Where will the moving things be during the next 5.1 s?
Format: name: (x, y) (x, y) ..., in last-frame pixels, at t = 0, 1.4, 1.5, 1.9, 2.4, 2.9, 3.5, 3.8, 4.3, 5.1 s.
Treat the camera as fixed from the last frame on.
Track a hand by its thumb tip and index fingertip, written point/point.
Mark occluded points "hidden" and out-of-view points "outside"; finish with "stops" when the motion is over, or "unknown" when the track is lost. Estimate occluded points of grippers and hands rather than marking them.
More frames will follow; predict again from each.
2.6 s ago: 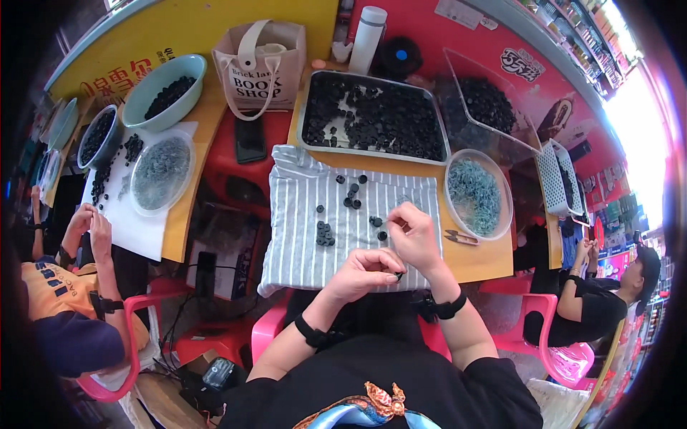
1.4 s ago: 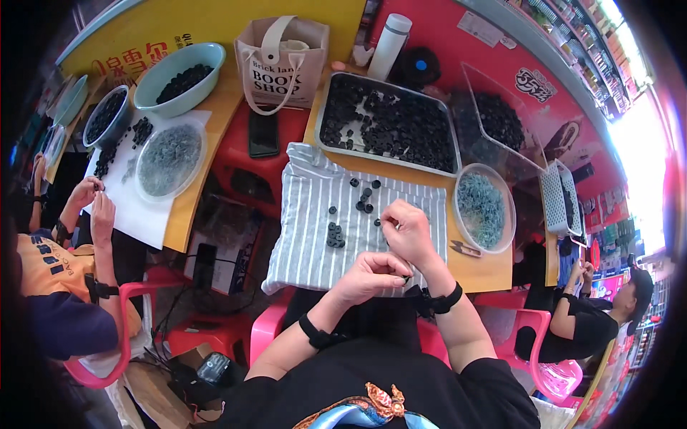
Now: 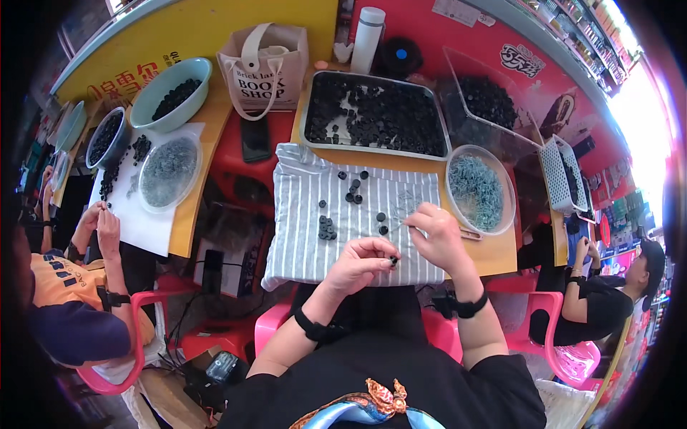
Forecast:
black round plastic cap: (393, 260) (388, 248) (388, 248) (388, 249) (387, 249) (387, 247) (386, 246) (388, 241) hidden hidden
black round plastic cap: (383, 230) (383, 230) (383, 230) (383, 230) (383, 230) (383, 230) (383, 230) (383, 230) (383, 230) (399, 233)
left hand: (386, 264)/(391, 254) (378, 252)/(384, 238) (379, 253)/(384, 239) (379, 253)/(383, 240) (379, 251)/(385, 242) (382, 252)/(389, 240) (382, 256)/(386, 239) (381, 250)/(385, 234) (384, 255)/(394, 248) (377, 242)/(383, 242)
right hand: (411, 230)/(407, 226) (395, 257)/(399, 250) (395, 256)/(399, 250) (392, 257)/(397, 252) (390, 258)/(392, 254) (386, 256)/(394, 250) (388, 251)/(393, 239) (389, 246)/(392, 234) (479, 149)/(486, 132) (400, 240)/(404, 232)

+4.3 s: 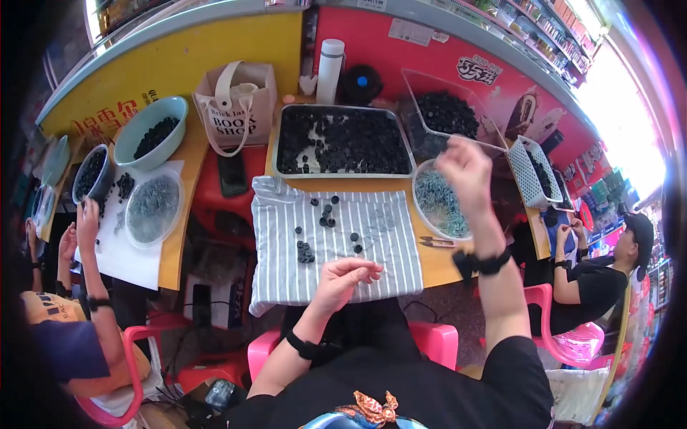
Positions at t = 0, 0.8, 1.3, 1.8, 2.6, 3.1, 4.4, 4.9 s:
black round plastic cap: (357, 249) (375, 248) (371, 273) (375, 279) (363, 265) (362, 263) hidden hidden
small black plastic insert: (325, 214) (325, 214) (325, 214) (344, 231) (373, 256) stops
left hand: (364, 270)/(373, 263) (356, 259)/(361, 258) (364, 276)/(365, 270) (371, 282)/(374, 276) (354, 267)/(357, 260) (354, 266)/(357, 258) (365, 251)/(364, 251) (363, 245)/(360, 240)
right hand: (441, 160)/(446, 144) (377, 255)/(380, 247) (373, 238)/(372, 232) (339, 216)/(333, 214) (374, 248)/(373, 246) (384, 247)/(384, 245) (376, 246)/(376, 239) (397, 252)/(393, 246)

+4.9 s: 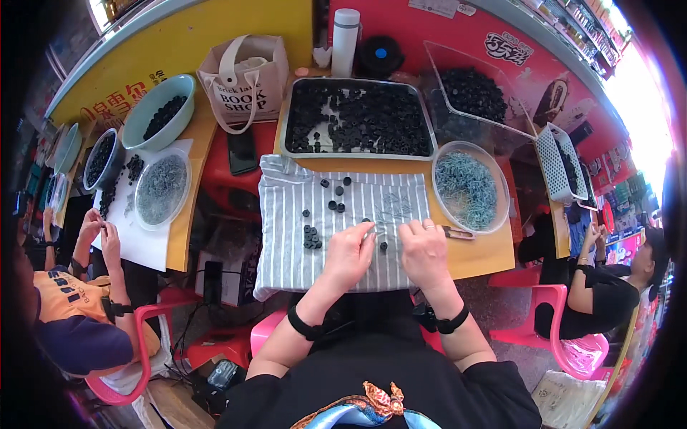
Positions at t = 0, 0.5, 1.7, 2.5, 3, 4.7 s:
black round plastic cap: hidden (359, 236) (365, 238) (363, 238) (369, 242) (371, 247)
left hand: (373, 233)/(371, 227) (350, 235)/(356, 227) (356, 240)/(362, 231) (355, 240)/(360, 229) (360, 245)/(367, 233) (361, 248)/(367, 239)
right hand: (410, 242)/(406, 236) (402, 245)/(404, 236) (394, 248)/(394, 248) (394, 250)/(391, 242) (385, 254)/(386, 246) (375, 256)/(377, 248)

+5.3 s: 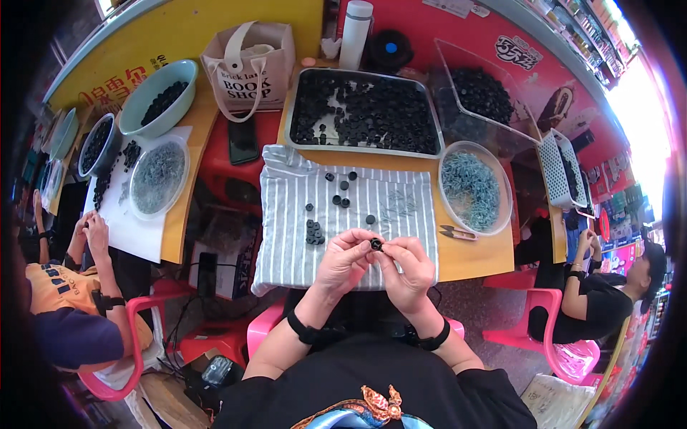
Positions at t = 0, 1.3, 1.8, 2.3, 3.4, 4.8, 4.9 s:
left hand: (365, 243)/(372, 235) (366, 239)/(370, 232) (365, 240)/(370, 232) (365, 240)/(370, 234) (367, 251)/(372, 236) (350, 241)/(356, 265) (352, 239)/(358, 262)
right hand: (379, 253)/(385, 247) (383, 249)/(390, 244) (380, 248)/(386, 244) (378, 249)/(383, 245) (373, 247)/(381, 244) (376, 224)/(375, 215) (373, 225)/(371, 218)

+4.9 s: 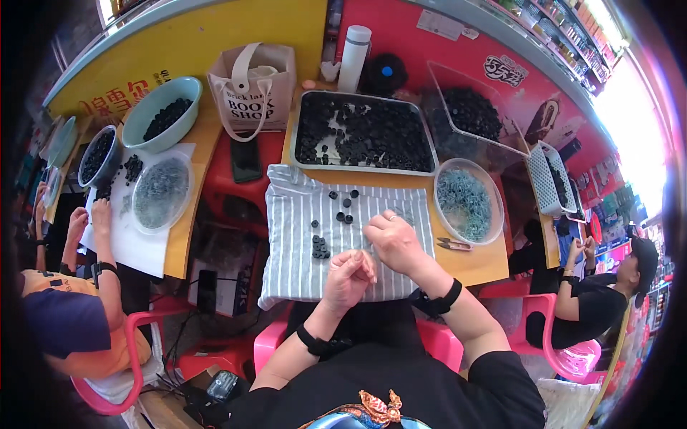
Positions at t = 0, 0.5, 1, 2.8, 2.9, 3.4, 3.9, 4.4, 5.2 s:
small black plastic insert: (315, 223) (315, 223) (315, 223) (315, 223) (315, 223) (342, 235) (369, 247) (394, 257) (394, 254)
left hand: (357, 252)/(363, 273) (374, 257)/(385, 249) (366, 278)/(369, 266) (371, 259)/(372, 240) (366, 259)/(366, 239) (369, 272)/(370, 258) (372, 267)/(377, 260) (369, 253)/(376, 240) (364, 256)/(371, 243)
right hand: (374, 240)/(372, 233) (386, 261)/(386, 258) (382, 245)/(380, 240) (399, 250)/(400, 249) (398, 251)/(398, 250) (386, 258)/(384, 254) (388, 259)/(384, 249) (392, 265)/(395, 255) (391, 261)/(396, 250)

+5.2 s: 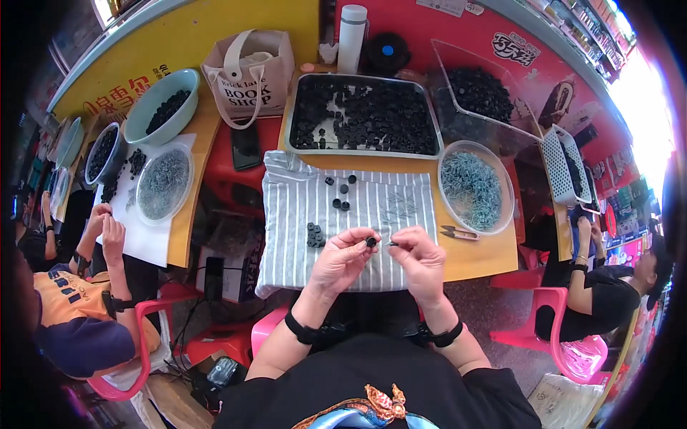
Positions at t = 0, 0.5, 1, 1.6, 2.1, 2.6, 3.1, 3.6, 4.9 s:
left hand: (362, 245)/(370, 232) (364, 245)/(371, 234) (365, 245)/(372, 234) (364, 246)/(372, 235) (365, 246)/(373, 239) (367, 245)/(375, 240) (371, 251)/(376, 234) (369, 251)/(372, 224) (387, 260)/(393, 244)
right hand: (390, 250)/(395, 239) (376, 251)/(380, 245) (374, 251)/(380, 243) (375, 253)/(380, 248) (377, 254)/(379, 253) (374, 254)/(384, 251) (374, 245)/(375, 237) (378, 255)/(378, 243) (325, 250)/(314, 233)

